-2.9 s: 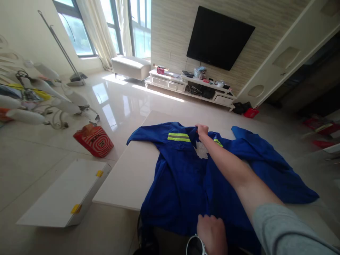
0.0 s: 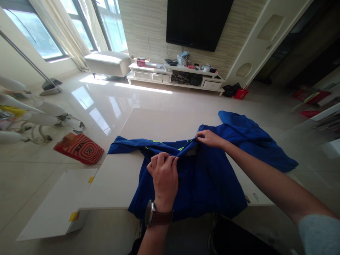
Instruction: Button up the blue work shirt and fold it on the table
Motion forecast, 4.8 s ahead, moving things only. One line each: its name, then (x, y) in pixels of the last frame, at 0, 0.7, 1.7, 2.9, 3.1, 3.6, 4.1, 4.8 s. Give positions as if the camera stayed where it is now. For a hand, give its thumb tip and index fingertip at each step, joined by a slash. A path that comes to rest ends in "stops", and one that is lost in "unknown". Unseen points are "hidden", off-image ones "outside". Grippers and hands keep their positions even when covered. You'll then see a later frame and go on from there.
blue work shirt with reflective stripes: (186, 174) (186, 173) (188, 165) (193, 165) (194, 168) (196, 167) (196, 167) (200, 168)
left hand: (176, 158)/(177, 160) (171, 155)/(173, 157) (171, 160)/(171, 152) (193, 192)/(186, 194) (198, 194)/(194, 194) (197, 188)/(200, 184) (201, 190)/(201, 192) (211, 179)/(207, 175)
right hand: (196, 138)/(197, 141) (198, 142)/(200, 136) (179, 111)/(177, 103) (207, 195)/(205, 189) (207, 195)/(206, 192) (208, 195)/(204, 190) (211, 195)/(208, 193) (210, 187)/(209, 190)

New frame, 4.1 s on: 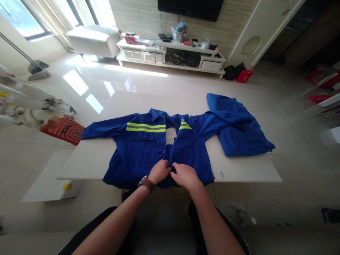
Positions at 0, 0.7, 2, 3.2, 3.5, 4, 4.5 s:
left hand: (168, 168)/(167, 170) (172, 157)/(171, 154) (173, 144)/(175, 135) (172, 154)/(173, 147) (173, 157)/(178, 145) (169, 163)/(179, 147) (162, 155)/(161, 151)
right hand: (172, 172)/(173, 170) (172, 164)/(174, 168) (176, 169)/(178, 174) (180, 167)/(179, 171) (175, 158)/(177, 155) (169, 158)/(170, 154) (170, 159)/(169, 149)

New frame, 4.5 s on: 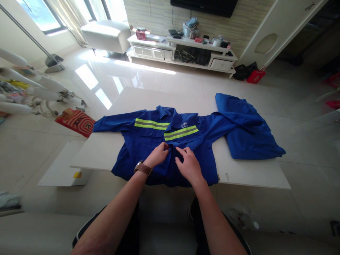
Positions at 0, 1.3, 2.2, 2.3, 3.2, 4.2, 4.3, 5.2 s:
left hand: (168, 152)/(168, 148) (168, 150)/(172, 148) (171, 147)/(172, 146) (171, 145)/(171, 145) unknown
right hand: (177, 157)/(176, 147) (175, 157)/(172, 147) (175, 154)/(175, 145) (176, 154)/(177, 142) (185, 150)/(185, 140) (177, 166)/(178, 164) (175, 167)/(174, 165) (175, 170)/(177, 166)

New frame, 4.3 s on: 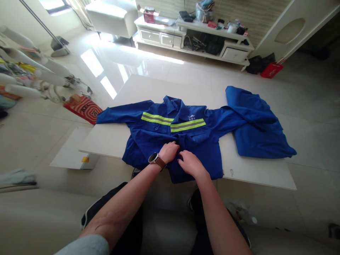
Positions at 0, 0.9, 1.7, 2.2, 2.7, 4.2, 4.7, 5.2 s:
right hand: (180, 159)/(179, 157) (180, 161)/(181, 159) (184, 153)/(182, 152) (185, 151)/(183, 152) (184, 150)/(183, 148) (183, 148)/(186, 145) (186, 147)/(186, 146) (183, 150)/(184, 152)

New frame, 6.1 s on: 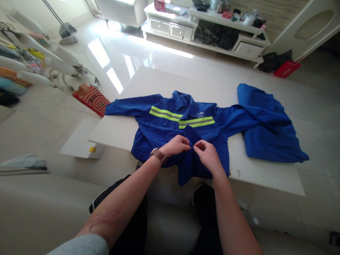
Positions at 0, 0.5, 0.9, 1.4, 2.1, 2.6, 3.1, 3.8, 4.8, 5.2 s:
left hand: (192, 148)/(189, 149) (191, 147)/(190, 146) (190, 145)/(189, 143) (191, 146)/(190, 142) (191, 147)/(190, 144) (192, 146)/(190, 142) (191, 146)/(190, 142) (191, 147)/(190, 141) (191, 146)/(189, 140) (192, 148)/(191, 141)

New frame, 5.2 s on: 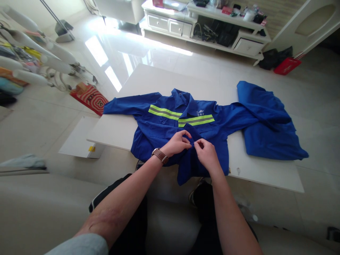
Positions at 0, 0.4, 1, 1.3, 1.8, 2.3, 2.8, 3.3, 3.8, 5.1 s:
left hand: (191, 147)/(191, 139) (190, 149)/(192, 140) (190, 149)/(191, 141) (192, 150)/(192, 141) (193, 152)/(193, 143) (185, 146)/(188, 142) (178, 148)/(182, 146) (182, 146)/(194, 147) (177, 143)/(182, 142) (184, 139)/(186, 138)
right hand: (195, 143)/(194, 146) (194, 144)/(194, 147) (194, 144)/(194, 146) (193, 143)/(193, 147) (194, 143)/(194, 147) (189, 150)/(191, 153) (187, 157)/(189, 157) (190, 148)/(189, 143) (195, 144)/(192, 144) (197, 137)/(201, 137)

